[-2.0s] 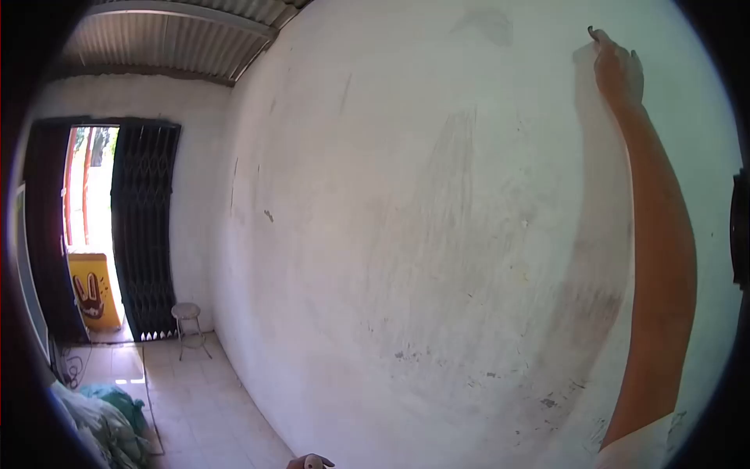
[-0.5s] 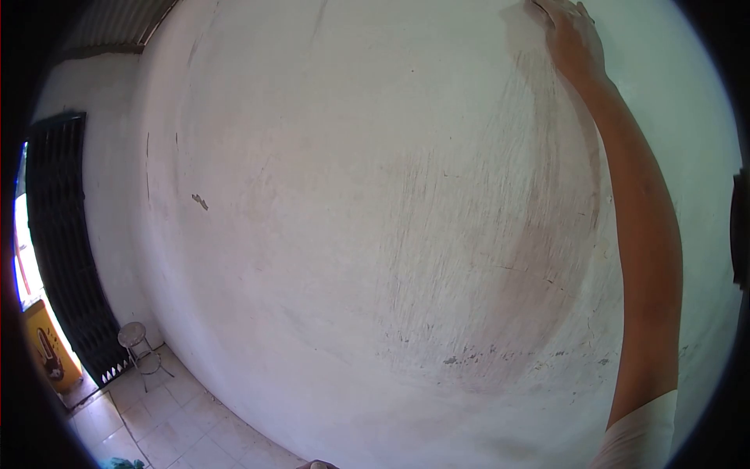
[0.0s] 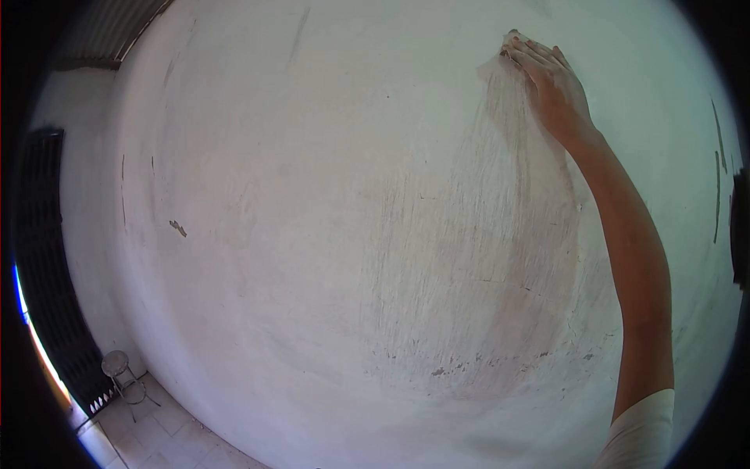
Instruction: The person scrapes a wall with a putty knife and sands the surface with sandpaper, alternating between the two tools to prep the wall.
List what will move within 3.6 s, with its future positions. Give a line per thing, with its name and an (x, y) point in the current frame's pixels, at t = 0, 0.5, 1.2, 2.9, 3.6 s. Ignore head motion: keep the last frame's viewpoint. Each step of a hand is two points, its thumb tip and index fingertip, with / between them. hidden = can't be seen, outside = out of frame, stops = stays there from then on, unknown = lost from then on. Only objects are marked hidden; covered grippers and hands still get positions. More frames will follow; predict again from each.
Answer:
folded brown sandpaper: (511, 31) (509, 34) (527, 54) hidden (561, 393)
putty knife with pale handle: hidden hidden outside hidden (376, 468)

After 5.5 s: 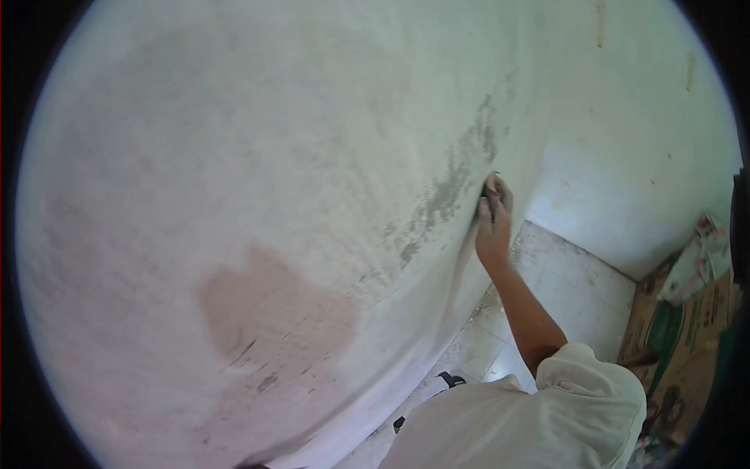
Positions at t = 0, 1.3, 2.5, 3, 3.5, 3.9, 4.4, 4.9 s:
folded brown sandpaper: hidden (342, 383) (314, 429) (317, 432) (277, 452) (284, 449) (311, 437) (376, 414)

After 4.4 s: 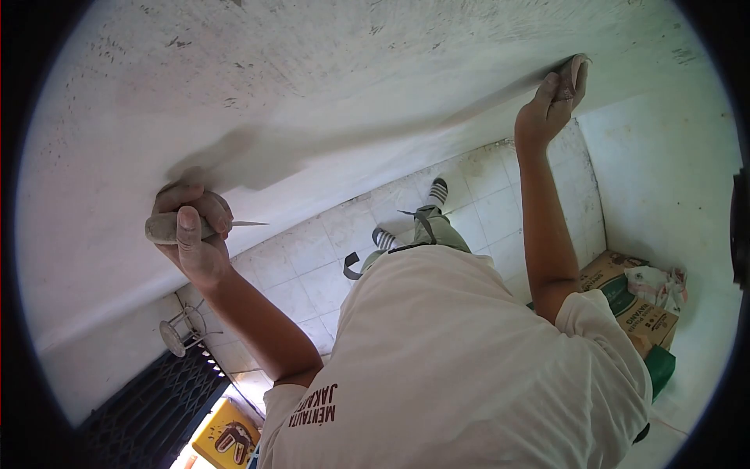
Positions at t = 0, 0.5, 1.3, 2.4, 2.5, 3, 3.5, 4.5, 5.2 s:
folded brown sandpaper: (570, 75) (480, 137) (451, 150) (500, 84) (485, 87) (542, 57) (624, 37) (653, 37) (645, 29)
putty knife with pale handle: (204, 226) (203, 218) (205, 209) (214, 209) (212, 209) (208, 211) (207, 217) (552, 39) (501, 44)
left hand: (184, 208)/(196, 185) (193, 208)/(202, 181) (197, 211)/(204, 182) (199, 202)/(209, 174) (199, 202)/(208, 175) (196, 198)/(205, 180) (182, 211)/(194, 189) (571, 32)/(525, 24) (503, 19)/(474, 17)
right hand: (548, 76)/(569, 56) (476, 132)/(479, 128) (454, 142)/(454, 139) (476, 99)/(494, 68) (458, 105)/(476, 73) (520, 60)/(555, 36) (613, 40)/(634, 26) (643, 41)/(646, 23) (633, 29)/(642, 13)

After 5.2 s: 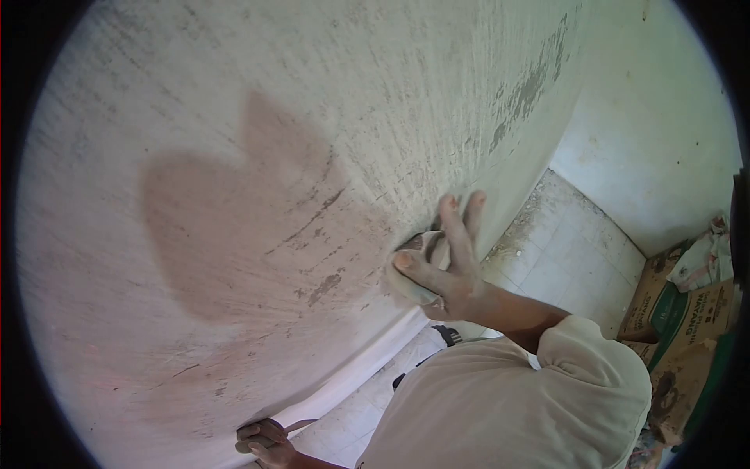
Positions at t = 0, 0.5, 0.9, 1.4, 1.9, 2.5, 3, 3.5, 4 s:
folded brown sandpaper: (417, 260) (419, 249) (402, 249) (348, 400) (373, 404) (421, 414) (547, 280) (580, 168) (564, 117)
putty knife with pale handle: (275, 435) (275, 431) (271, 432) (326, 437) (366, 416) (387, 434) (422, 346) (410, 311) (425, 299)
left hand: (254, 449)/(258, 427) (257, 442)/(260, 421) (262, 435)/(259, 417) (340, 445)/(346, 423) (389, 415)/(386, 407) (406, 447)/(410, 425) (429, 318)/(423, 309) (402, 275)/(396, 278) (417, 263)/(409, 270)
right hand: (395, 290)/(384, 259) (396, 282)/(385, 246) (383, 278)/(375, 241) (349, 410)/(349, 400) (370, 444)/(365, 427) (418, 433)/(402, 400) (546, 286)/(535, 284) (578, 168)/(576, 155) (557, 116)/(559, 104)

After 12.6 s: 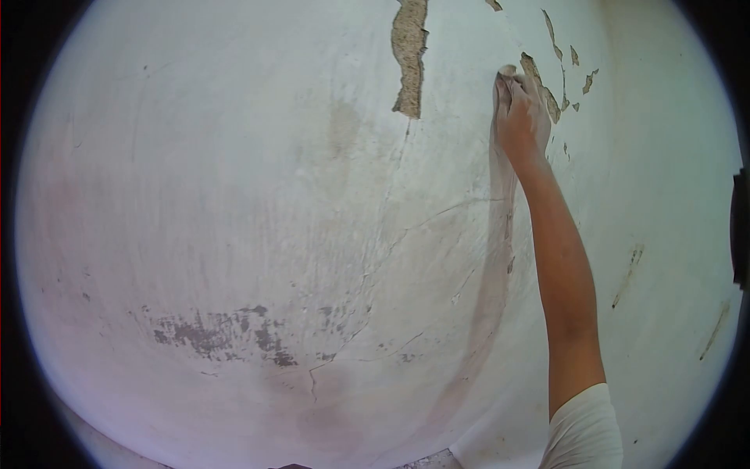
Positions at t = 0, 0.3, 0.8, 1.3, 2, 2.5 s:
folded brown sandpaper: hidden (473, 118) (376, 88) (354, 69) (355, 87) (343, 134)

